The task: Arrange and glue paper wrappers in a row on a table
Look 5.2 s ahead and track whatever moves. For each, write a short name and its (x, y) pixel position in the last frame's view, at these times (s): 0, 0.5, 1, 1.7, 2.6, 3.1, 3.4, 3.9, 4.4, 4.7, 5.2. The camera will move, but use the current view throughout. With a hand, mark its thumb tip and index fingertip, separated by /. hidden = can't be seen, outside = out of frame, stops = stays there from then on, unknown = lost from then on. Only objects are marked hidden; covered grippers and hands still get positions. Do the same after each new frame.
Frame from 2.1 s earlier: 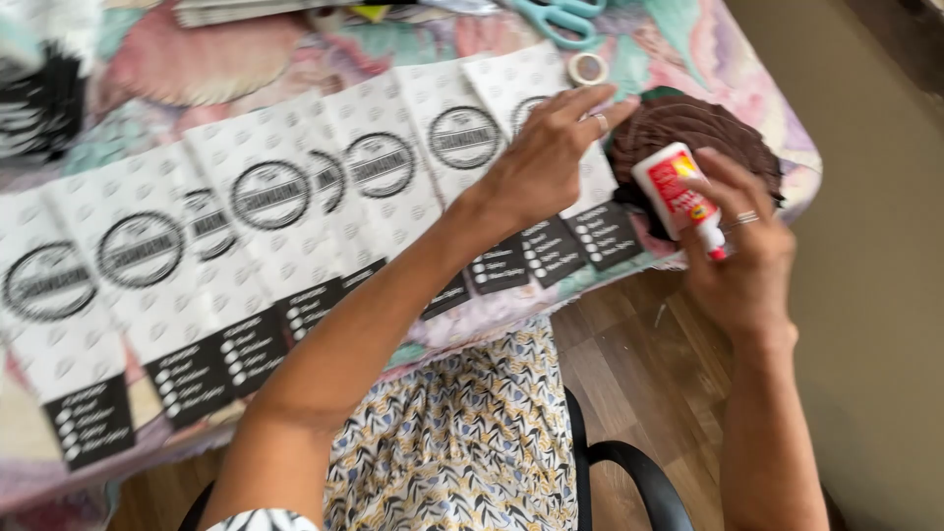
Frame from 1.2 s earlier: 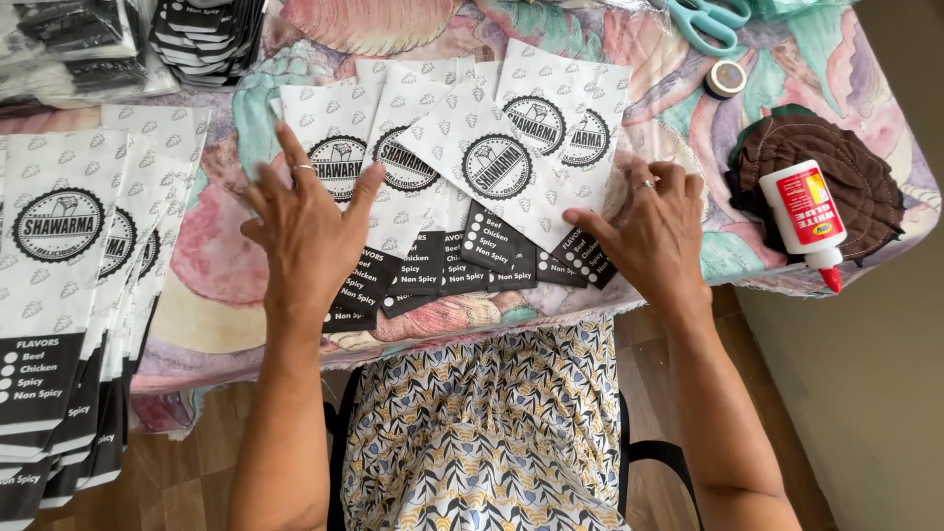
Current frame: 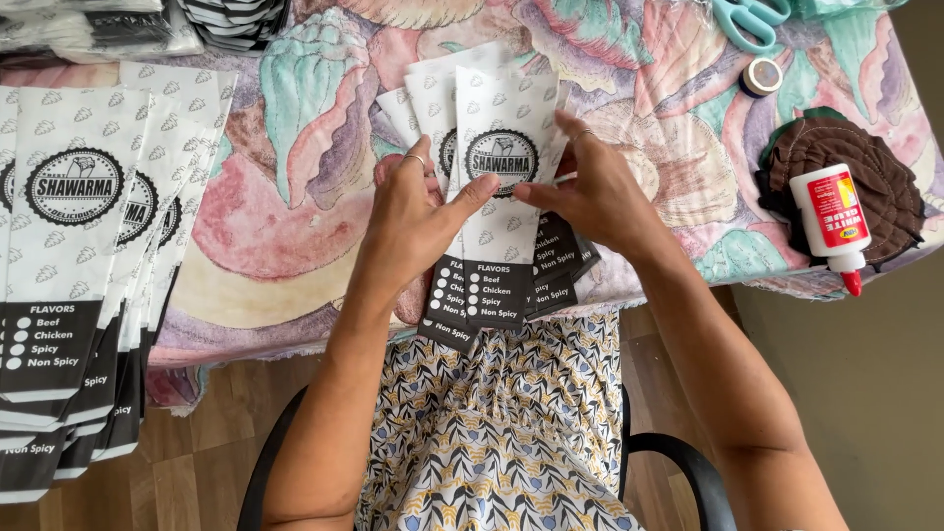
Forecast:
stack of folded shawarma wrappers: (494, 192) (513, 158) (474, 147) (507, 143) (535, 166) (533, 183) (533, 184) (531, 198) (532, 191) (535, 191) (530, 198)
left hand: (500, 191)/(421, 153) (449, 168)/(402, 142) (458, 129)/(474, 114) (419, 160)/(404, 166) (452, 191)/(412, 119) (460, 199)/(422, 130) (461, 203)/(425, 139) (463, 207)/(424, 139) (463, 206)/(427, 137) (461, 211)/(424, 142) (461, 213)/(412, 146)
right hand: (518, 199)/(558, 116) (526, 149)/outside (548, 179)/(464, 29) (589, 210)/(628, 185) (700, 197)/(743, 132) (687, 191)/(696, 177) (705, 203)/(703, 188) (683, 214)/(685, 206) (678, 225)/(690, 217) (700, 217)/(702, 209) (646, 245)/(675, 219)

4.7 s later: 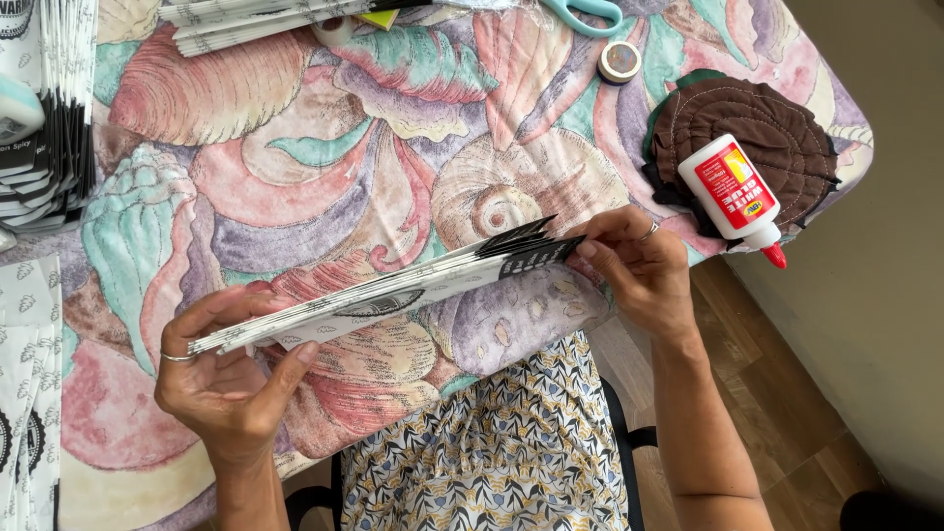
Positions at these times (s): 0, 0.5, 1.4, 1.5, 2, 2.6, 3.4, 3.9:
stack of folded shawarma wrappers: (386, 291) (387, 297) (382, 304) (384, 303) (382, 306) (385, 307) (384, 312) (388, 316)
left hand: (311, 342)/(237, 293) (314, 342)/(233, 293) (303, 317)/(231, 293) (306, 320)/(232, 296) (305, 328)/(235, 297) (314, 340)/(239, 295) stops
right hand: (581, 249)/(582, 239) (534, 295)/(557, 258) (581, 260)/(579, 242) (566, 253)/(566, 241) (544, 285)/(557, 260) (585, 269)/(576, 266) (538, 294)/(546, 254) (565, 254)/(561, 248)

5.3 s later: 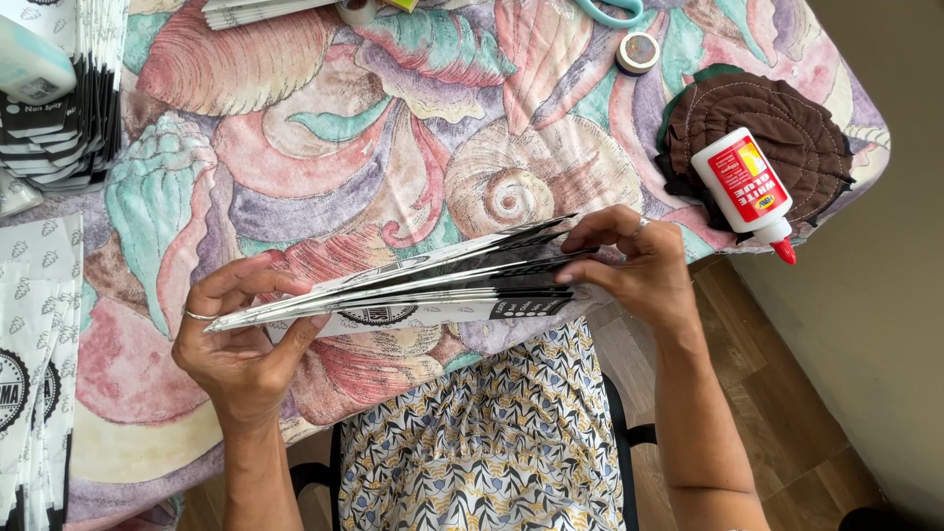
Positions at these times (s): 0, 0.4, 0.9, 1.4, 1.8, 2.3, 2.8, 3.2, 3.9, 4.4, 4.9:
stack of folded shawarma wrappers: (398, 291) (400, 291) (400, 290) (397, 289) (395, 285) (396, 306) (403, 301) (401, 323) (566, 523) (501, 496) (456, 446)
left hand: (324, 306)/(265, 262) (327, 309)/(266, 262) (327, 309)/(268, 262) (324, 303)/(266, 264) (322, 299)/(266, 263) (320, 324)/(255, 281) (345, 328)/(285, 281) (325, 336)/(276, 302) outside outside (394, 500)/(381, 491)
right hand: (557, 281)/(575, 240) (590, 292)/(582, 239) (600, 252)/(579, 234) (569, 234)/(577, 218) (561, 215)/(545, 211) (537, 287)/(530, 239) (532, 302)/(563, 201) (563, 294)/(573, 289) outside outside/(472, 523) (433, 496)/(427, 465)

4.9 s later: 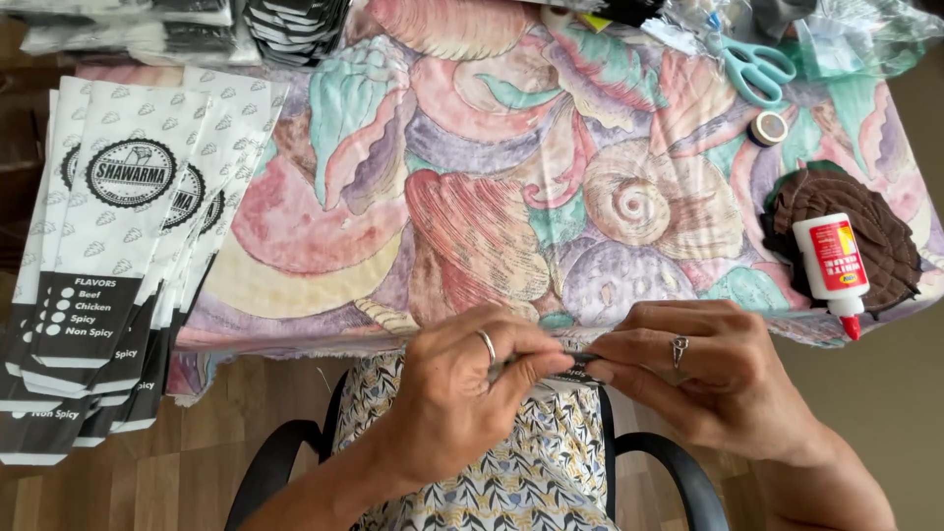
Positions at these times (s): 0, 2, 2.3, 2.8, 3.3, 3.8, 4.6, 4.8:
stack of folded shawarma wrappers: (575, 369) outside outside hidden hidden hidden hidden hidden
fanned bunch of shawarma wrappers: hidden (284, 209) (374, 186) (371, 200) stops
shawarma paper wrapper: hidden (334, 201) (444, 177) (517, 176) (525, 189) (524, 191) (703, 184) (718, 186)
shawarma paper wrapper: hidden hidden (373, 168) (396, 170) (396, 170) (396, 170) (473, 178) (557, 176)
left hand: (569, 363)/(553, 357) (307, 277)/(235, 226) (412, 259)/(369, 211) (534, 328)/(531, 291) (536, 323)/(533, 314) (527, 300)/(530, 300) (501, 306)/(527, 252) (539, 307)/(584, 254)
right hand: (597, 373)/(590, 352) (600, 5)/outside (434, 315)/(419, 266) (547, 318)/(549, 289) (554, 303)/(554, 300) (554, 295)/(558, 294) (718, 284)/(702, 263) (698, 274)/(690, 260)

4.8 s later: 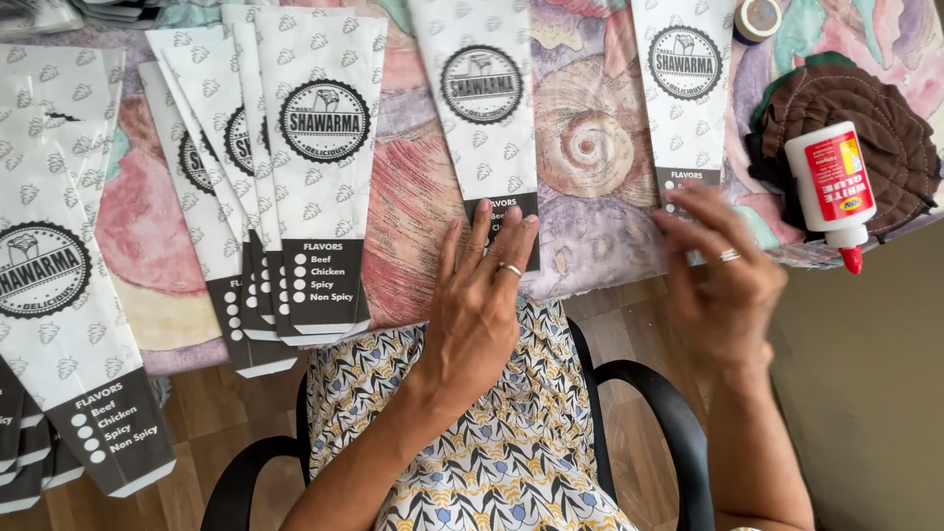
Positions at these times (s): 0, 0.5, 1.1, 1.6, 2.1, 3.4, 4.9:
shawarma paper wrapper: (487, 125) (489, 140) (489, 140) (529, 130) (638, 121) (637, 112) (637, 112)
shawarma paper wrapper: (325, 165) (325, 165) (325, 165) (325, 165) (325, 165) (462, 144) (564, 125)
left hand: (490, 285)/(528, 222) (516, 306)/(515, 292) (513, 282)/(513, 277) (540, 277)/(553, 239) (640, 265)/(653, 227) (487, 310)/(480, 292) (590, 269)/(591, 225)
right hand: (669, 230)/(657, 215) (531, 291)/(533, 282) (531, 276)/(539, 273) (692, 240)/(696, 214) (728, 242)/(723, 224) (503, 311)/(503, 292) (661, 248)/(657, 228)

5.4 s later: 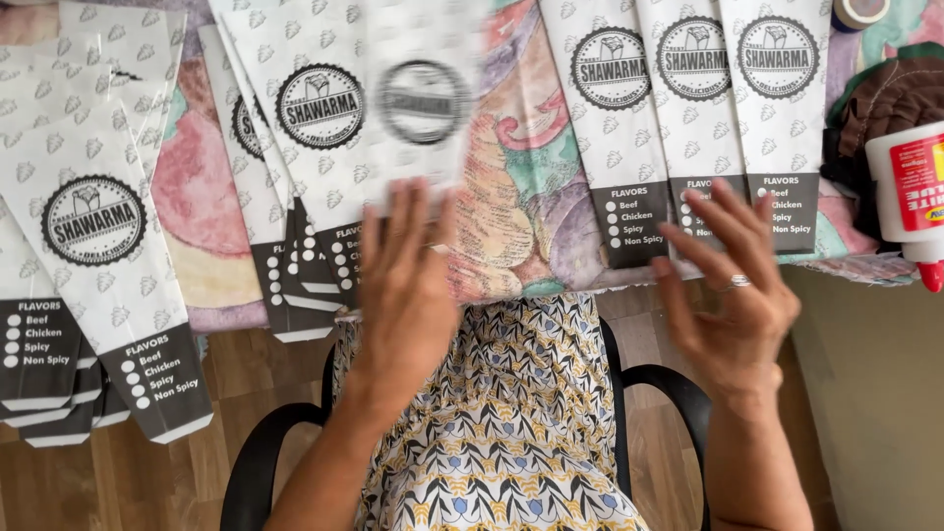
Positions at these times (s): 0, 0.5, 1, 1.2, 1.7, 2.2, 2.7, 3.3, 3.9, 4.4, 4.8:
fanned bunch of shawarma wrappers: (302, 162) (302, 162) (302, 162) (302, 162) (302, 162) (302, 162) (302, 162) (302, 162) (302, 162) (302, 162) (215, 154)
shawarma paper wrapper: (417, 143) (483, 132) (490, 126) (489, 125) (492, 125) (552, 115) stops
shawarma paper wrapper: (327, 148) (327, 148) (327, 148) (327, 148) (327, 148) (327, 148) (333, 145) (466, 125) (454, 127) (447, 128) (447, 134)
left hand: (426, 268)/(452, 193) (513, 302)/(505, 278) (508, 291)/(500, 276) (501, 275)/(496, 274) (487, 275)/(498, 252) (547, 274)/(569, 251) (392, 241)/(390, 188) (498, 271)/(490, 250) (484, 278)/(480, 274) (420, 262)/(432, 240) (261, 258)/(232, 210)
right hand: (658, 257)/(667, 233) (524, 303)/(527, 269) (526, 287)/(527, 281) (519, 275)/(529, 279) (548, 266)/(526, 266) (623, 258)/(623, 245) (554, 273)/(548, 257) (552, 277)/(547, 265) (502, 277)/(505, 279) (507, 276)/(494, 264) (513, 277)/(487, 268)

